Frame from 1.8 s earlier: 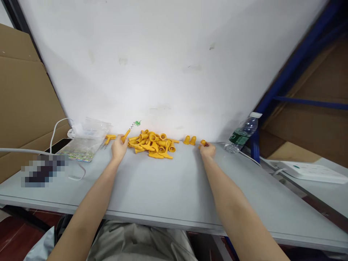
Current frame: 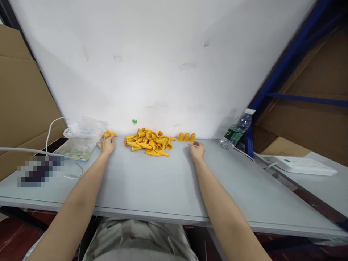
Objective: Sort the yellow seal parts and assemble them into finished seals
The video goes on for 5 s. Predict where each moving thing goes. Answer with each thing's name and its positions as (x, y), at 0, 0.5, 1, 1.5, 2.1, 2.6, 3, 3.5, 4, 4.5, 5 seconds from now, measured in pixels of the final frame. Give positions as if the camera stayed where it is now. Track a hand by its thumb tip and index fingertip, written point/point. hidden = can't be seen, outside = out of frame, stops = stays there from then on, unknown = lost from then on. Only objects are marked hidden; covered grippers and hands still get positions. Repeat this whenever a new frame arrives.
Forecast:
yellow flared plastic sleeve: hidden hidden hidden hidden hidden hidden (149, 147) (150, 146) (150, 147) (154, 141) (153, 139)
right hand: (193, 146)/(193, 142) (192, 146)/(191, 142) (190, 141)/(188, 140) (170, 146)/(169, 144) (175, 145)/(176, 143) (157, 143)/(151, 139) (151, 146)/(148, 141) (155, 143)/(151, 142) (154, 143)/(151, 140) (162, 141)/(155, 139) (156, 142)/(154, 139)

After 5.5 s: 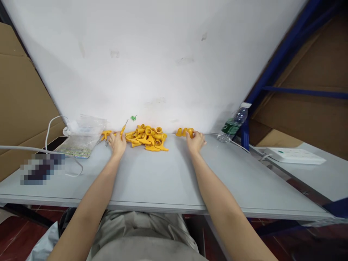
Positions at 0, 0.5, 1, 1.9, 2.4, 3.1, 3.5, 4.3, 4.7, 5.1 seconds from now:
yellow T-handle corkscrew: (123, 130) (119, 137) (119, 134) (115, 135) (116, 135) hidden hidden (118, 138) stops
yellow flared plastic sleeve: (190, 133) (189, 136) (181, 135) stops
left hand: (123, 135)/(122, 133) (121, 137)/(122, 136) (127, 139)/(118, 129) (112, 141)/(116, 137) (111, 144)/(115, 138) (127, 137)/(129, 132) (124, 142)/(125, 138) (145, 140)/(145, 132) (143, 142)/(145, 136) (144, 143)/(145, 137)
right hand: (187, 133)/(190, 132) (187, 141)/(188, 141) (179, 142)/(178, 140) (179, 143)/(177, 140) (179, 141)/(177, 140) (170, 146)/(161, 141) (169, 147)/(162, 144) (163, 135)/(156, 132) (155, 139)/(149, 135) (155, 140)/(148, 137)

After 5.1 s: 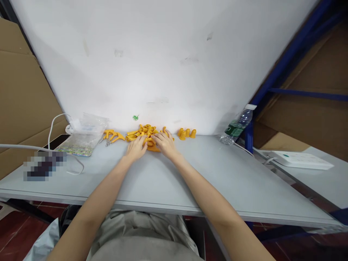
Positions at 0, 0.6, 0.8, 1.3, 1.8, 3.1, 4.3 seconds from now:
yellow T-handle corkscrew: hidden (144, 141) (136, 137) (123, 135) (119, 132) hidden hidden
yellow flared plastic sleeve: hidden (155, 138) (180, 130) (196, 139) hidden (193, 135) (193, 135)
left hand: (146, 143)/(147, 137) (146, 144)/(145, 140) (139, 139)/(138, 138) (127, 134)/(126, 133) (122, 133)/(121, 130) unknown
right hand: (157, 140)/(150, 137) (162, 136)/(157, 136) (179, 131)/(176, 129) (193, 140)/(195, 138) unknown

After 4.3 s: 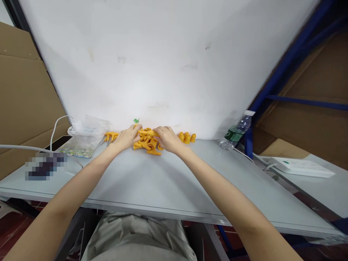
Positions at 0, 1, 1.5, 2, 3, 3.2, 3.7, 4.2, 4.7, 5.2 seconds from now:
yellow T-handle corkscrew: (142, 131) (133, 134) (115, 130) (117, 136) (116, 135) (116, 135) (116, 135) (116, 135) hidden hidden
yellow flared plastic sleeve: (153, 133) (174, 130) (203, 144) (196, 143) (192, 139) stops
left hand: (138, 135)/(141, 129) (131, 136)/(131, 138) (119, 133)/(121, 131) (121, 135)/(117, 131) (120, 145)/(120, 137) (117, 146)/(119, 137) (120, 144)/(120, 137) (124, 140)/(125, 136) (133, 141)/(136, 135) (148, 156)/(149, 143)
right hand: (158, 136)/(152, 132) (174, 131)/(171, 130) (199, 145)/(201, 144) (193, 147)/(194, 146) (191, 147)/(190, 144) (191, 148)/(189, 146) (180, 143)/(177, 141) (158, 142)/(158, 139) (156, 138)/(158, 140) (159, 138)/(159, 136)

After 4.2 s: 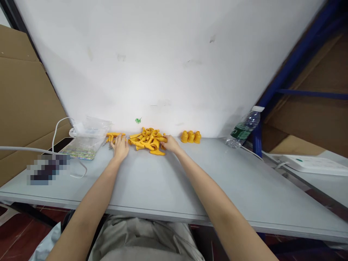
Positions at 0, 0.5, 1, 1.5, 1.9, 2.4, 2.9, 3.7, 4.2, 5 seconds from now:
yellow T-handle corkscrew: hidden hidden hidden (144, 140) (142, 143) (141, 144) (141, 144) (124, 140) (116, 136) (118, 138)
yellow flared plastic sleeve: hidden hidden hidden (155, 142) (153, 143) (153, 143) (152, 144) (186, 144) (203, 144) (203, 138)
left hand: (126, 141)/(127, 137) (135, 141)/(138, 135) (151, 156)/(152, 143) (143, 144)/(143, 134) (141, 144)/(142, 138) (141, 145)/(142, 140) (141, 145)/(142, 140) (125, 141)/(126, 138) (124, 139)/(120, 132) (121, 142)/(119, 135)
right hand: (161, 142)/(161, 138) (159, 138)/(161, 140) (162, 138)/(162, 136) (158, 144)/(155, 137) (157, 145)/(153, 141) stops

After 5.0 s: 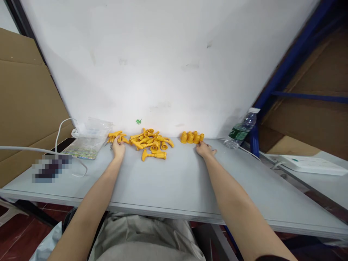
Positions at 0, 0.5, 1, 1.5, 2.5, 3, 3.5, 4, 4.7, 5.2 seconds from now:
yellow T-handle corkscrew: (145, 155) (145, 155) (145, 155) (145, 155) (145, 146) (145, 145) (144, 148) (145, 147) (120, 132) (120, 136)
yellow flared plastic sleeve: (159, 155) (159, 155) (159, 155) (159, 155) (155, 145) (155, 144) (155, 145) (156, 147) (211, 138) (208, 144)
left hand: (122, 142)/(120, 135) (119, 140)/(120, 135) (121, 142)/(122, 136) (121, 140)/(123, 134) (146, 146)/(148, 140) (147, 147)/(149, 141) (151, 147)/(149, 144) (147, 149)/(148, 144) (124, 134)/(125, 135) (127, 137)/(120, 133)
right hand: (198, 145)/(196, 142) (200, 147)/(199, 143) (201, 145)/(197, 143) (162, 147)/(166, 150) (158, 148)/(155, 144) (159, 146)/(157, 145) (161, 144)/(158, 146) (159, 150)/(156, 146) (207, 139)/(210, 136) (206, 147)/(207, 145)

